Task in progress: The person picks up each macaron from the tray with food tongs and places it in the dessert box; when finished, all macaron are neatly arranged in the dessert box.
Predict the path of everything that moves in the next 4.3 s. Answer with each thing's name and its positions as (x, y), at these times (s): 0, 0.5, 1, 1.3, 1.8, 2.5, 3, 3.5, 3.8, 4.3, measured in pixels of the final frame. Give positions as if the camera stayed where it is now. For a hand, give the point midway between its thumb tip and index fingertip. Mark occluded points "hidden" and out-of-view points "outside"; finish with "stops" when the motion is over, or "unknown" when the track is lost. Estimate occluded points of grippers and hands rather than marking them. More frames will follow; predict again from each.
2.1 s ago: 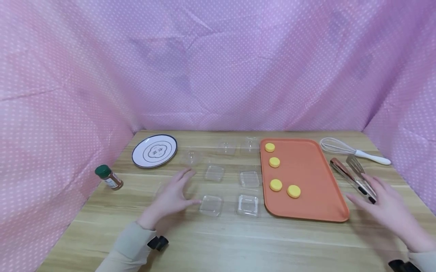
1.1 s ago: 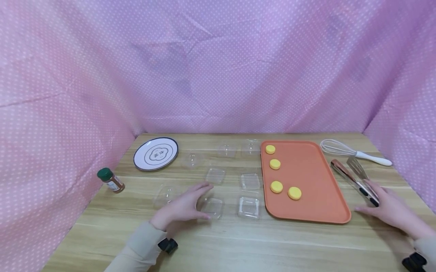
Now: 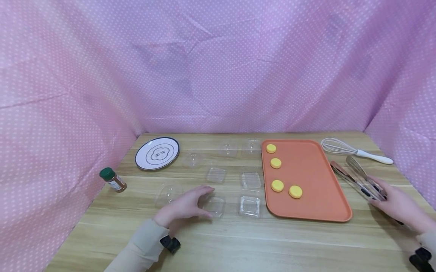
metal food tongs: (369, 188) (373, 181) (361, 187) (353, 185) (341, 189) (336, 196) stops
right hand: (374, 188) (380, 186) (362, 191) (353, 190) (342, 192) (335, 200) stops

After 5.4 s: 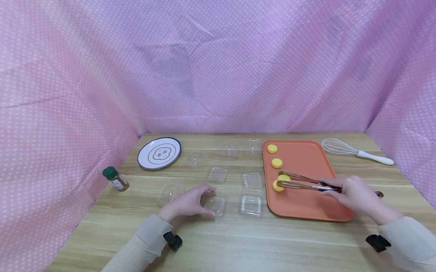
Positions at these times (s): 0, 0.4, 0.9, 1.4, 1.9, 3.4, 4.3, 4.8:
metal food tongs: (324, 186) (309, 182) (277, 188) (256, 190) (252, 195) (248, 196) (273, 186) (300, 185)
yellow macaron: (284, 181) (270, 177) (242, 187) (223, 192) (219, 197) (214, 205) stops
right hand: (321, 189) (306, 185) (276, 192) (255, 192) (250, 197) (246, 198) (270, 191) (297, 188)

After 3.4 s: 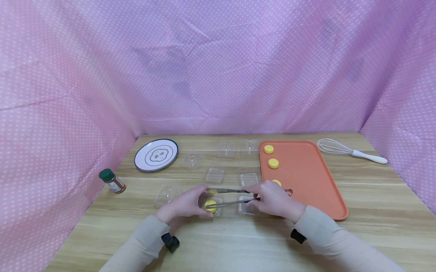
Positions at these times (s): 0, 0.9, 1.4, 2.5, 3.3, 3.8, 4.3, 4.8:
metal food tongs: (245, 196) (269, 186) (296, 184) (315, 186) (314, 190) stops
right hand: (243, 198) (266, 190) (293, 187) (314, 190) (313, 193) stops

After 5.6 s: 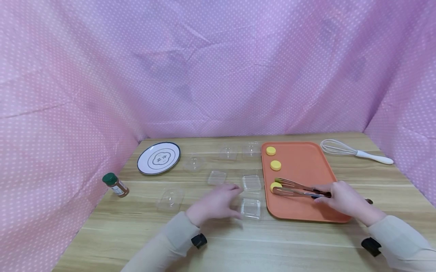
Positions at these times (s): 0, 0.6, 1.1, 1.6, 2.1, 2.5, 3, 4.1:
yellow macaron: (276, 187) (276, 188) (275, 188) (275, 188) (275, 188) (275, 188) (275, 186) (266, 183)
left hand: (242, 205) (247, 208) (247, 208) (252, 207) (254, 211) (250, 212) stops

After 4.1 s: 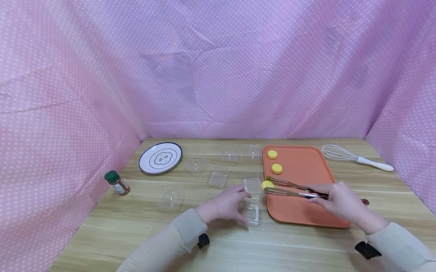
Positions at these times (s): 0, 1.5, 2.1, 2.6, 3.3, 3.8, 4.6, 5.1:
metal food tongs: (310, 193) (290, 205) (293, 204) (298, 201) (302, 200) stops
yellow macaron: (267, 186) (252, 203) (250, 210) stops
left hand: (249, 214) (250, 214) (249, 215) (249, 212) (248, 194) (250, 179) (251, 180) (252, 183)
right hand: (308, 196) (287, 209) (289, 207) (295, 205) (299, 203) stops

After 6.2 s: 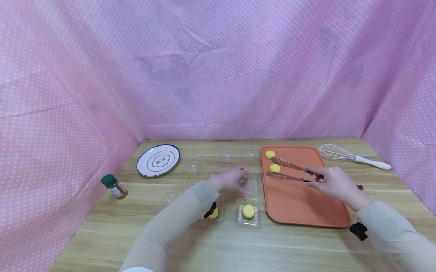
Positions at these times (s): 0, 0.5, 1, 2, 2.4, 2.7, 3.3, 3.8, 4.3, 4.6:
metal food tongs: (309, 176) (307, 172) (306, 173) (304, 176) (303, 175) (303, 174) (302, 172) (300, 171) (299, 174) (296, 177)
yellow macaron: (275, 168) (275, 168) (275, 168) (275, 168) (275, 168) (274, 168) (271, 167) (268, 166) (265, 167) (261, 172)
right hand: (307, 178) (305, 174) (303, 175) (299, 181) (300, 181) (299, 180) (298, 176) (298, 175) (297, 175) (294, 178)

